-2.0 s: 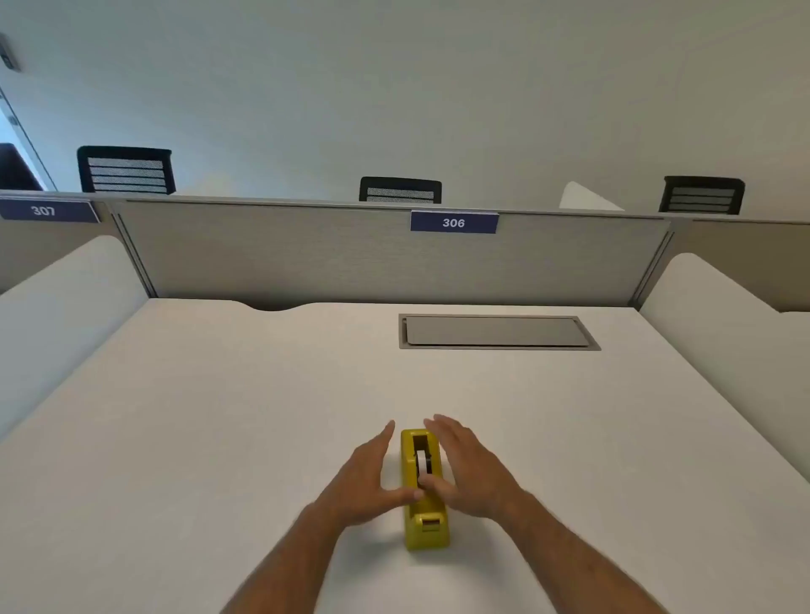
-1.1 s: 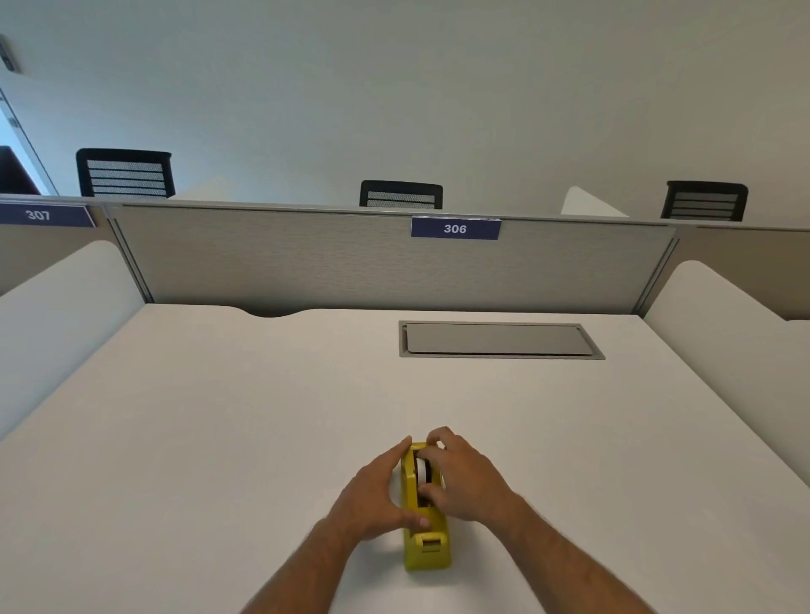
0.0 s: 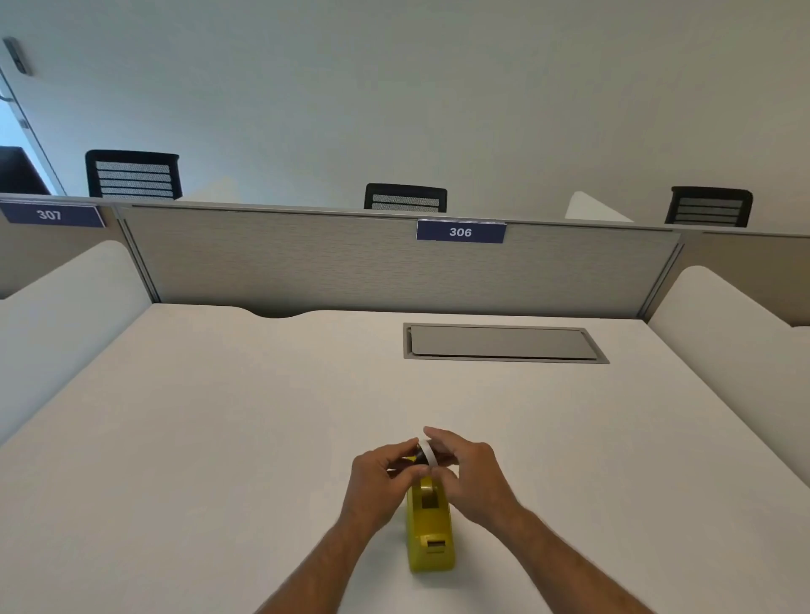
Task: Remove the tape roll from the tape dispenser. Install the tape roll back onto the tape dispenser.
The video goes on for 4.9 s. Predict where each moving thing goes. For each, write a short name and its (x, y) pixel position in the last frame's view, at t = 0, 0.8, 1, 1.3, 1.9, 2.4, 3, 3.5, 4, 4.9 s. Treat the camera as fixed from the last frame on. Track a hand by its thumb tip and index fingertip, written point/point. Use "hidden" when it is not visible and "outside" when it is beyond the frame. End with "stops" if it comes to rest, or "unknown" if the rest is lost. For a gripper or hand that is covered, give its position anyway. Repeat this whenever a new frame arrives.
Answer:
thin white tape roll: (429, 453) (439, 438) (438, 437) (440, 436) (444, 439) (445, 434) (445, 436) (452, 443) (485, 462) (491, 466)
black plastic tape spindle: (423, 456) hidden hidden hidden (444, 439) (446, 439) (445, 439) (437, 441) (423, 447) (431, 445)
left hand: (422, 471)/(420, 440) (431, 456)/(441, 431) (432, 458)/(440, 431) (433, 456)/(438, 429) (434, 441)/(438, 421) (441, 436)/(448, 418) (443, 439)/(445, 424) (438, 454)/(438, 426) (433, 458)/(425, 433) (438, 458)/(432, 436)
right hand: (431, 467)/(426, 428) (433, 437)/(424, 438) (434, 438)/(423, 441) (436, 434)/(429, 436) (446, 436)/(443, 429) (451, 433)/(441, 423) (449, 439)/(441, 431) (451, 441)/(447, 428) (495, 462)/(493, 462) (474, 479)/(504, 474)

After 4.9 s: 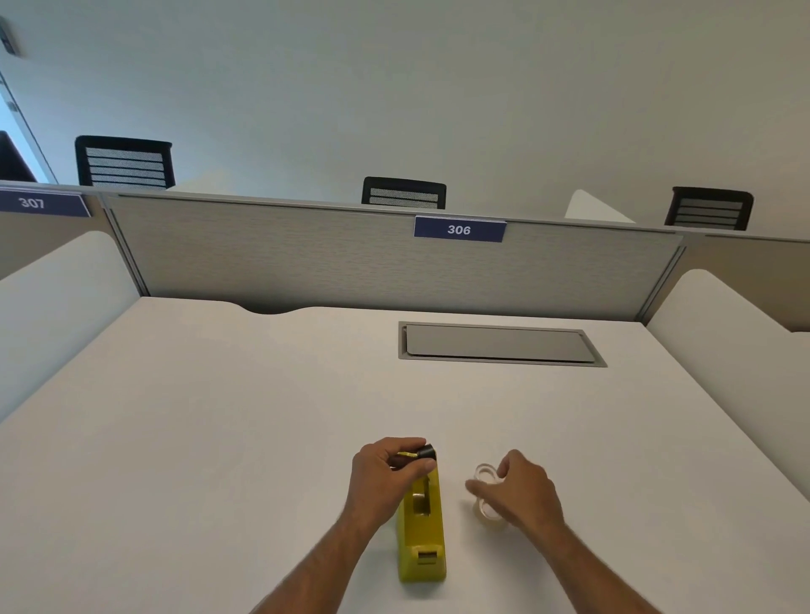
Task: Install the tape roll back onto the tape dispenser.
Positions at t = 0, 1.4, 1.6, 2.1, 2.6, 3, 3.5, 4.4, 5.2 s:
black plastic tape spindle: (425, 452) (437, 459) (438, 460) (440, 465) (443, 471) (437, 462) (434, 465) (428, 471) (419, 483)
beige tape roll: (489, 510) (441, 454) (440, 457) (438, 467) (442, 471) (439, 466) (429, 460) (419, 472) (421, 484)
left hand: (432, 465)/(426, 442) (450, 476)/(435, 459) (454, 478)/(430, 455) (445, 474)/(434, 455) (439, 463)/(439, 452) (430, 453)/(422, 446) (426, 455)/(429, 443) (413, 479)/(424, 457) (415, 480)/(420, 462)
right hand: (468, 487)/(499, 481) (446, 455)/(434, 444) (447, 456)/(434, 447) (436, 464)/(429, 464) (444, 457)/(432, 456) (455, 448)/(434, 452) (438, 459)/(433, 443) (426, 485)/(424, 463) (421, 489)/(422, 472)

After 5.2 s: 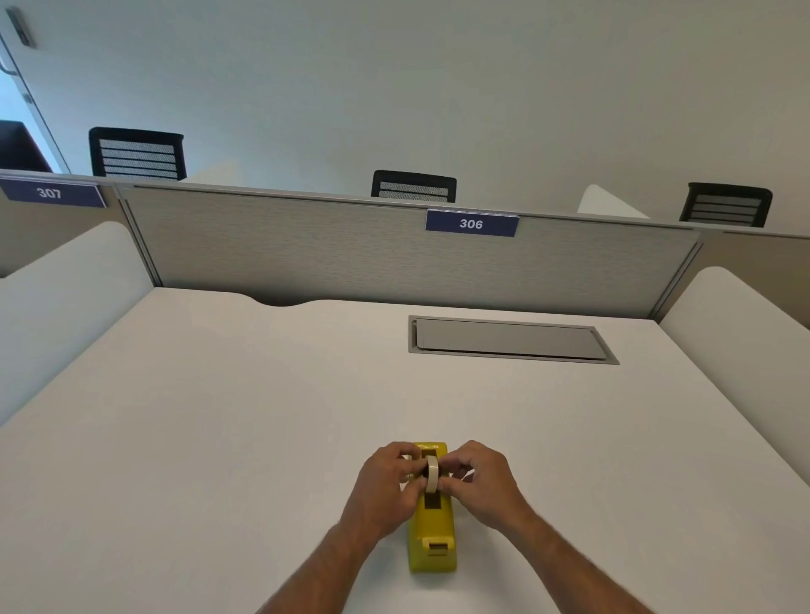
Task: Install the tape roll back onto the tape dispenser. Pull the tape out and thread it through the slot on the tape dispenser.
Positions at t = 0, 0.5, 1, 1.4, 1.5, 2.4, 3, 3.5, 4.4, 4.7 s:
left hand: (424, 472)/(429, 454) (422, 492)/(422, 454) (448, 528)/(416, 433) (448, 527)/(415, 435) (448, 528)/(415, 435) (440, 503)/(432, 455) stops
right hand: (430, 481)/(431, 464) (437, 482)/(427, 470) (427, 488)/(421, 453) (429, 500)/(427, 461) (429, 501)/(425, 464) (428, 484)/(423, 467) (429, 481)/(425, 462) (432, 469)/(428, 468) (427, 486)/(425, 466) (426, 483)/(423, 468)

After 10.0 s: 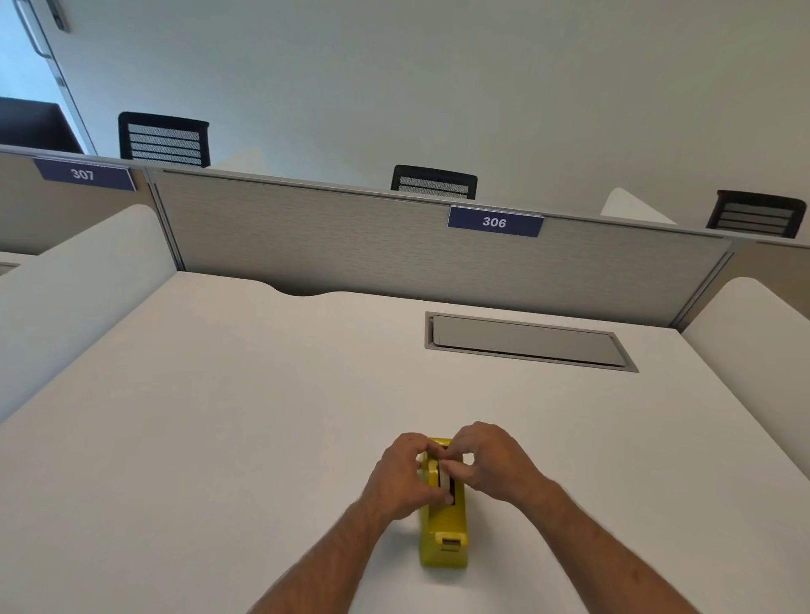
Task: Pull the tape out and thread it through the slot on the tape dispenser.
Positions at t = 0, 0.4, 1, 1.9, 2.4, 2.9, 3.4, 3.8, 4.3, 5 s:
right hand: (439, 462)/(441, 459) (442, 480)/(441, 464) (445, 472)/(440, 467) (443, 473)/(442, 464) (441, 478)/(441, 461) (441, 481)/(439, 464) (443, 468)/(441, 464) stops

